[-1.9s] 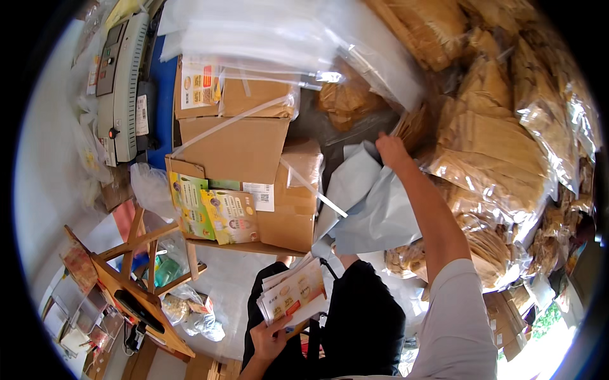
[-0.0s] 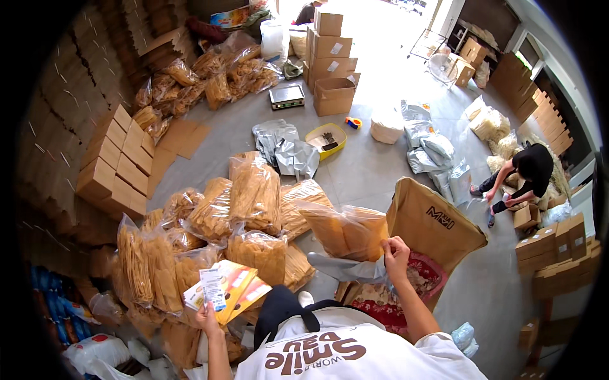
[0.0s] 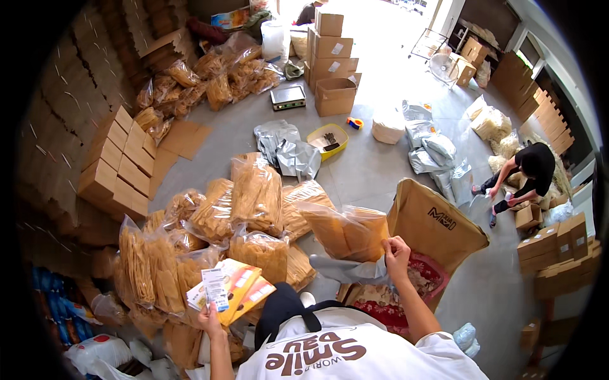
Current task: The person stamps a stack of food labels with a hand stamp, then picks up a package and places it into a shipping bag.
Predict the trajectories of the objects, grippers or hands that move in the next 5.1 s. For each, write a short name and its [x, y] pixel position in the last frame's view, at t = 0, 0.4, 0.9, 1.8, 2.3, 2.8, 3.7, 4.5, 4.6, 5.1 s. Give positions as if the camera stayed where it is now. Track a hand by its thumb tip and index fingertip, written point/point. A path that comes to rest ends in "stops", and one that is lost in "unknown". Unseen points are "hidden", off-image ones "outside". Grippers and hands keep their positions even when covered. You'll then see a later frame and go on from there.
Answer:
clear bag of dried tofu sheets: [347, 232] [343, 217] [361, 198] [440, 244] [415, 212] [405, 170] [369, 129] [372, 170] [371, 171] [359, 175]
gray plastic shipping bag: [352, 270] [350, 266] [376, 215] [403, 216] [415, 181] [416, 129] [401, 90] [392, 125] [392, 126] [367, 118]
stack of yellow food labels: [234, 289] [232, 289] [253, 248] [291, 169] [316, 141] [329, 136] [385, 146] [425, 143] [425, 143] [423, 137]
white shipping label: [215, 288] [212, 283] [241, 239] [283, 162] [304, 129] [319, 130] [383, 153] [431, 150] [432, 150] [430, 143]
left hand: [211, 304]/[214, 301] [207, 296]/[207, 292] [232, 250]/[228, 249] [275, 165]/[274, 166] [299, 133]/[298, 134] [315, 134]/[314, 134] [393, 152]/[391, 155] [437, 146]/[436, 149] [438, 145]/[436, 149] [436, 138]/[435, 140]
right hand: [383, 242]/[384, 245] [378, 220]/[378, 224] [387, 172]/[387, 176] [449, 202]/[449, 207] [444, 171]/[445, 175] [428, 122]/[429, 123] [387, 89]/[387, 90] [380, 119]/[379, 120] [378, 120]/[377, 121] [382, 110]/[377, 111]

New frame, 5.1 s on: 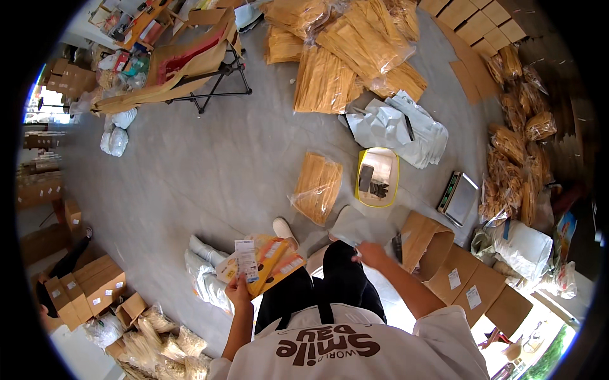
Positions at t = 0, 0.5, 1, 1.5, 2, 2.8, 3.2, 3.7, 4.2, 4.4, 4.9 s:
gray plastic shipping bag: [362, 228] [378, 272] [378, 283] [374, 277] [389, 274] [377, 199] [378, 214] [387, 243] [398, 248] [406, 242] [406, 207]
stack of yellow food labels: [265, 263] [262, 263] [266, 260] [270, 261] [270, 248] [272, 215] [271, 209] [312, 202] [368, 211] [394, 200] [402, 186]
white shipping label: [246, 260] [246, 260] [259, 256] [263, 256] [261, 245] [271, 211] [273, 212] [304, 208] [363, 231] [356, 214] [246, 220]
left hand: [242, 274]/[243, 272] [241, 273]/[242, 271] [250, 267]/[250, 266] [254, 267]/[255, 267] [254, 257]/[254, 255] [262, 219]/[262, 215] [262, 222]/[261, 217] [293, 221]/[292, 214] [350, 232]/[354, 226] [343, 221]/[347, 216] [241, 229]/[242, 226]
right hand: [352, 260]/[358, 254] [355, 300]/[356, 297] [313, 311]/[307, 309] [321, 308]/[312, 304] [359, 318]/[350, 314] [364, 227]/[362, 225] [363, 231]/[362, 229] [327, 248]/[320, 236] [373, 221]/[374, 215] [400, 205]/[402, 198] [406, 191]/[411, 180]

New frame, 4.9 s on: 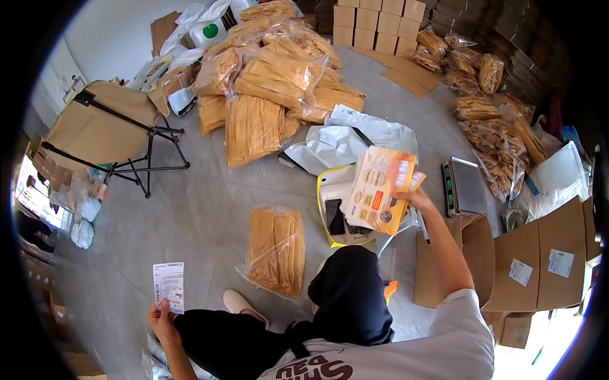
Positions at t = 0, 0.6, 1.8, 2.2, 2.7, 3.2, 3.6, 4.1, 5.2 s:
gray plastic shipping bag: [404, 220] [405, 215] [281, 181] [249, 238] [279, 241] [270, 250] [263, 273] [278, 286] [278, 286]
stack of yellow food labels: [383, 189] [348, 208] stops
white shipping label: [168, 288] [173, 286] [199, 290] [229, 313] [227, 314] [261, 331] [258, 326] [247, 277] [255, 276]
left hand: [163, 299]/[164, 296] [165, 298]/[167, 295] [188, 297]/[187, 295] [215, 304]/[215, 299] [220, 291]/[225, 291] [268, 304]/[258, 290] [269, 301]/[264, 301] [245, 277]/[250, 275] [237, 274]/[248, 256]
right hand: [393, 196]/[393, 183] [400, 227]/[401, 226] [308, 205]/[295, 198] [267, 237]/[258, 231] [281, 253]/[273, 246] [257, 285]/[248, 277] [360, 207]/[357, 198] [354, 253]/[351, 251] [358, 251]/[352, 235]

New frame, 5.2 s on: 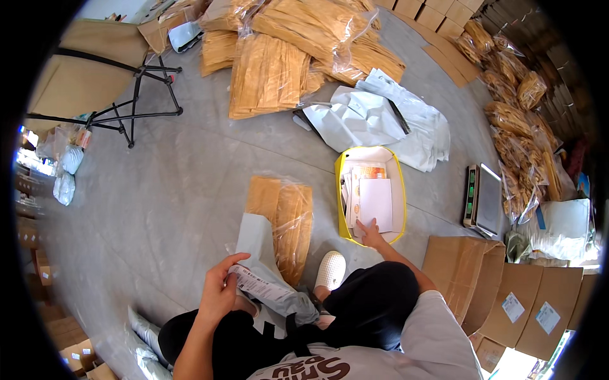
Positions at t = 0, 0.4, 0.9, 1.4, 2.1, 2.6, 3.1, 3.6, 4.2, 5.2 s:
white shipping label: [255, 284] [260, 282] [251, 312] [248, 292] [230, 298] [233, 298] [248, 300] [247, 302] [245, 299] [213, 310]
single yellow food label: [375, 203] [376, 204] [350, 218] [233, 325] [188, 326] [185, 329] [195, 334] [193, 330] [192, 329] [191, 352]
left hand: [233, 279]/[248, 258] [236, 277]/[251, 257] [253, 263]/[251, 256] [236, 244]/[239, 238] [222, 253]/[230, 255] [228, 256]/[233, 255] [236, 258]/[242, 257] [237, 257]/[243, 255] [235, 256]/[241, 255] [213, 263]/[220, 262]
right hand: [361, 238]/[358, 218] [361, 237]/[364, 220] [373, 215]/[365, 204] [257, 249]/[252, 238] [238, 260]/[237, 257] [239, 259]/[237, 256] [241, 261]/[247, 257] [242, 257]/[248, 252] [239, 262]/[248, 257] [249, 236]/[250, 225]

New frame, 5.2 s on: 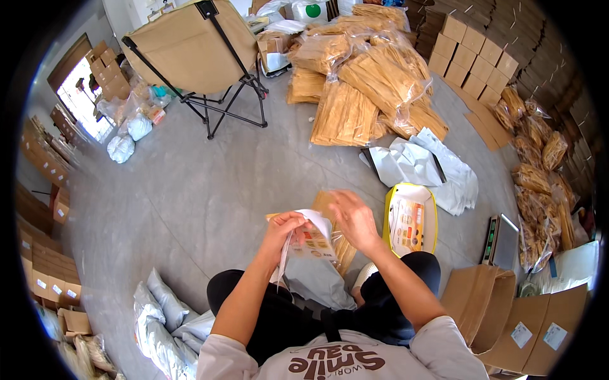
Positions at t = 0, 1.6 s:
single yellow food label: [306, 237] [389, 202]
white label backing sheet: [317, 222] [335, 281]
left hand: [303, 220]/[308, 221] [314, 272]/[314, 270]
right hand: [334, 209]/[336, 202] [420, 190]/[421, 192]

